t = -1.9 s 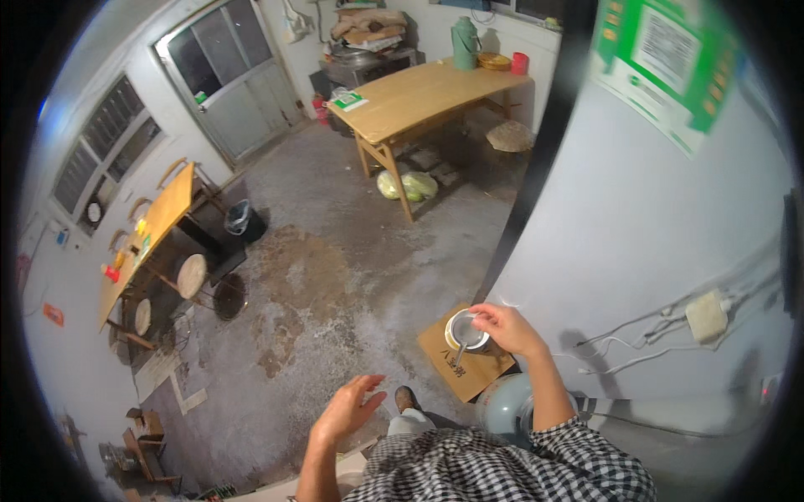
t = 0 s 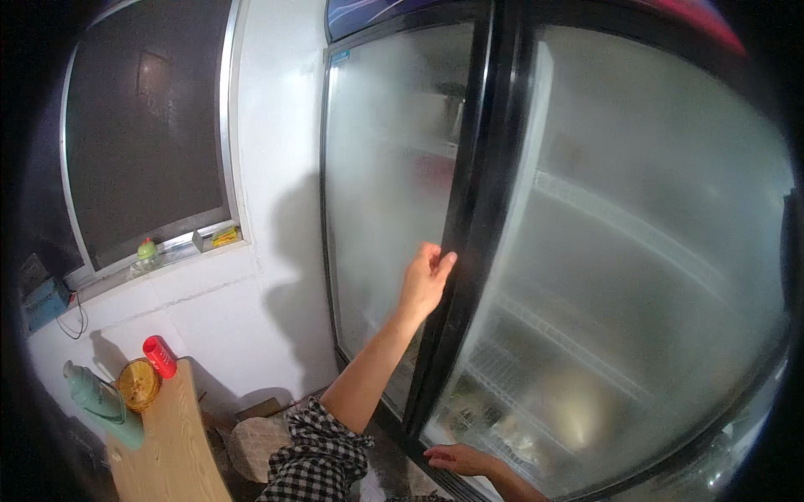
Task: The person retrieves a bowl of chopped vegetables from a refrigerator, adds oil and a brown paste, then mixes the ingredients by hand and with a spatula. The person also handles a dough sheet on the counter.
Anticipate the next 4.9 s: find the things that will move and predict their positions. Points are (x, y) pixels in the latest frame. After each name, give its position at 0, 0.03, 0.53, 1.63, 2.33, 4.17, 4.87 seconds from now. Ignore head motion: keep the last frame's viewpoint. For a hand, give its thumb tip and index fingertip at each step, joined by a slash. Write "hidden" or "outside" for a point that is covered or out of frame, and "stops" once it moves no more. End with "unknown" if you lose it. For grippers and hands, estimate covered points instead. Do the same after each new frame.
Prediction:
glass refrigerator door: (396, 213) (393, 212) (267, 180) (243, 176) (254, 202) (273, 159) hidden
pink basin of chopped vegetables: (435, 172) (435, 172) (435, 172) (456, 177) (418, 194) (311, 342) (468, 297)
left hand: (451, 255)/(440, 256) (450, 257)/(439, 258) (238, 298)/(244, 281) (224, 199)/(224, 193) (212, 224)/(215, 216) (292, 153)/(300, 149) (399, 254)/(405, 254)
right hand: (434, 463)/(429, 458) (431, 460)/(426, 455) (380, 303)/(380, 294) (486, 166)/(484, 164) (445, 216)/(446, 217) (277, 383)/(288, 387) (478, 350)/(479, 354)

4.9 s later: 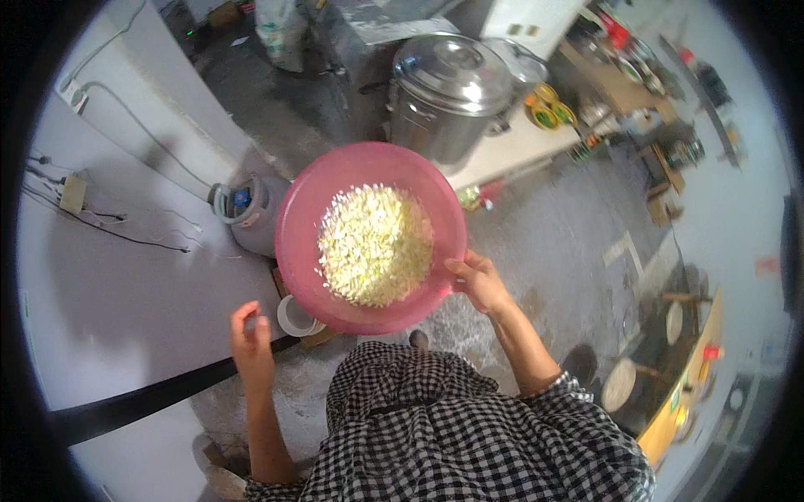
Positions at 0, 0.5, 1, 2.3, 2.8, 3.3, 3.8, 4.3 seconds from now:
pink basin of chopped vegetables: (371, 238) (333, 176) (318, 176) (193, 141) (167, 112) (228, 8) outside outside
left hand: (261, 319)/(257, 304) (327, 252)/(318, 238) (336, 232)/(330, 223) (198, 163)/(203, 164) (159, 133)/(163, 133) (208, 21)/(210, 21) outside outside
right hand: (448, 260)/(440, 254) (417, 170)/(411, 167) (482, 167)/(473, 166) (257, 37)/(258, 39) (197, 31)/(198, 33) outside outside outside

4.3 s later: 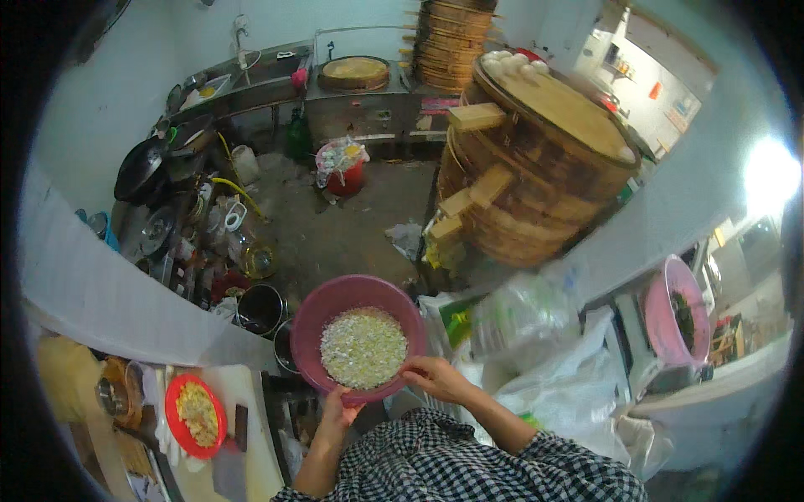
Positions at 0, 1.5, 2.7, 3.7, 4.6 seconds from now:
pink basin of chopped vegetables: (358, 339) (487, 386) (513, 344) (507, 348) (505, 360)
long metal ladle: hidden hidden hidden (414, 383) (468, 353)
left hand: (344, 387)/(349, 387) (539, 376)/(529, 372) (543, 309)/(538, 309) (536, 312)/(531, 314) (531, 322)/(525, 326)
right hand: (406, 375)/(402, 371) (380, 377)/(376, 380) (377, 399)/(374, 402) (406, 365)/(396, 359) (451, 297)/(444, 312)

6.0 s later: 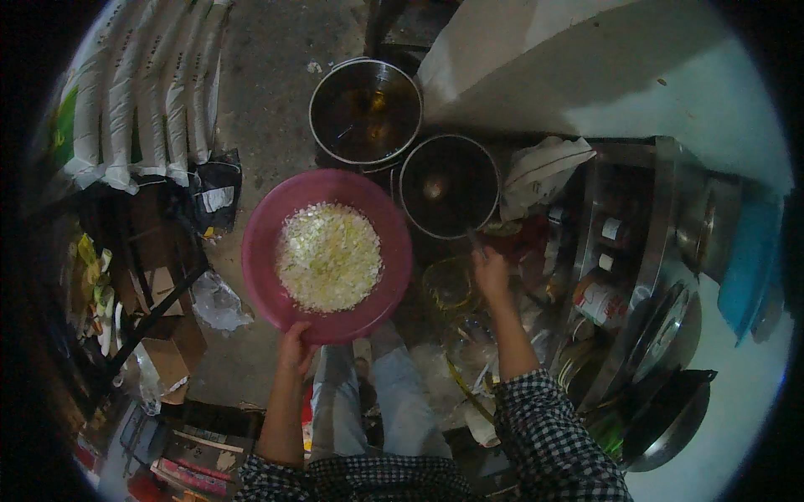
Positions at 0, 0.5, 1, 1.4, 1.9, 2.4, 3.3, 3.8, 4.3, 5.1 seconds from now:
pink basin of chopped vegetables: (327, 257) (331, 256) (340, 252) (339, 256) (241, 303) (174, 333) hidden hidden hidden hidden
long metal ladle: (467, 228) (470, 240) (445, 299) (453, 304) (460, 259) hidden hidden hidden hidden hidden
left hand: (305, 323)/(309, 315) (308, 319)/(310, 311) (309, 318)/(312, 307) (306, 325)/(312, 316) (224, 381)/(228, 371) (202, 445)/(203, 435) unknown
right hand: (475, 251)/(480, 248) (488, 276)/(487, 275) (481, 391)/(489, 377) (493, 396)/(479, 384) (457, 266)/(452, 270) (435, 419)/(419, 415) (700, 478)/(716, 464) (655, 429)/(661, 420) unknown

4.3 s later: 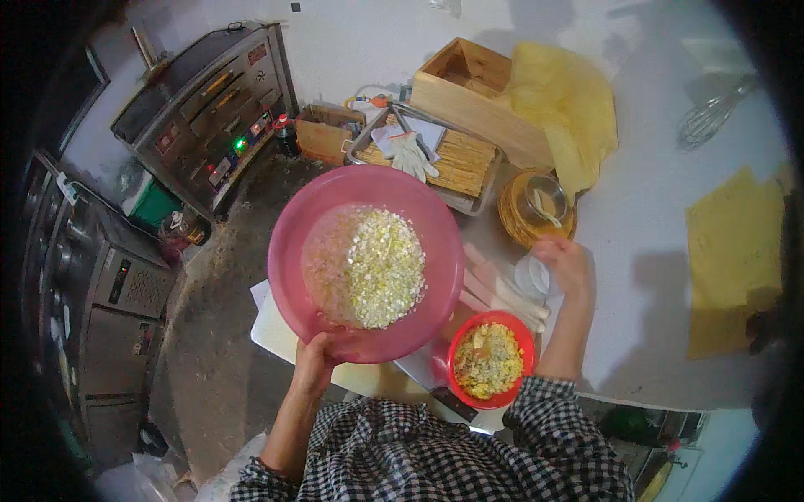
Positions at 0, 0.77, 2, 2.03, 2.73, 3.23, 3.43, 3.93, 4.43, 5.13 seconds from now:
pink basin of chopped vegetables: (366, 264) (362, 274) (356, 295) (357, 295) (356, 296) (352, 291) (352, 289) (350, 293) (350, 293) (343, 307)
left hand: (330, 337)/(330, 315) (324, 339)/(325, 320) (332, 358)/(321, 339) (332, 358)/(321, 338) (335, 349)/(329, 334) (329, 355)/(325, 337) (328, 352)/(324, 333) (330, 358)/(330, 341) (328, 358)/(329, 342) (335, 380)/(324, 363)
right hand: (543, 246)/(539, 240) (494, 201)/(489, 195) (524, 231)/(529, 237) (524, 231)/(529, 236) (510, 225)/(515, 227) (523, 208)/(524, 205) (502, 201)/(498, 196) (366, 274)/(351, 266) (364, 277)/(352, 268) (497, 170)/(500, 174)

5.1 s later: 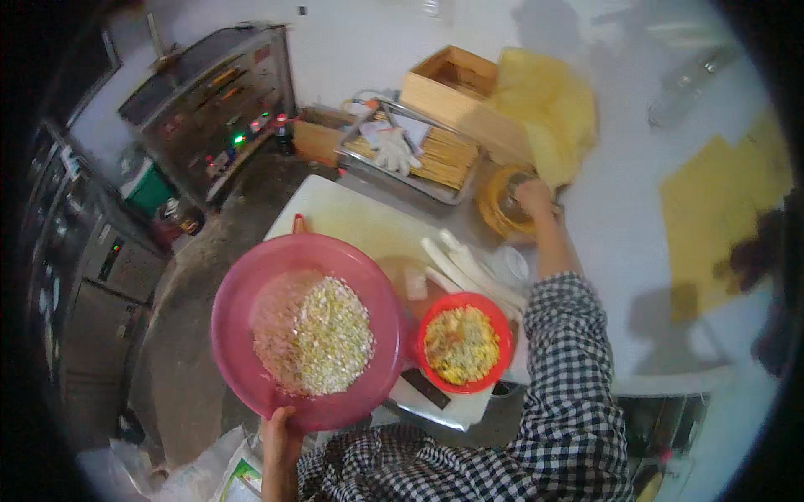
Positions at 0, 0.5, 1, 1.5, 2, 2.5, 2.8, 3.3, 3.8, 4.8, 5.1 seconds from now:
pink basin of chopped vegetables: (309, 331) (311, 334) (318, 319) (313, 322) (310, 322) (311, 322) (313, 323) (319, 321) (320, 322) (301, 332) (286, 328)
left hand: (288, 409)/(282, 387) (300, 413)/(290, 389) (298, 395)/(295, 374) (290, 399)/(285, 377) (292, 402)/(288, 384) (294, 404)/(288, 383) (295, 403)/(287, 381) (295, 400)/(291, 374) (301, 401)/(300, 377) (296, 411)/(287, 389) (294, 409)/(281, 385)
right hand: (520, 185)/(523, 190) (519, 200)/(522, 199) (433, 227)/(428, 225) (478, 356)/(492, 332) (487, 336)/(487, 316) (474, 344)/(466, 327) (476, 333)/(481, 311) (477, 335)/(480, 320) (399, 344)/(394, 311) (299, 300)/(311, 300) (307, 365)/(291, 358)

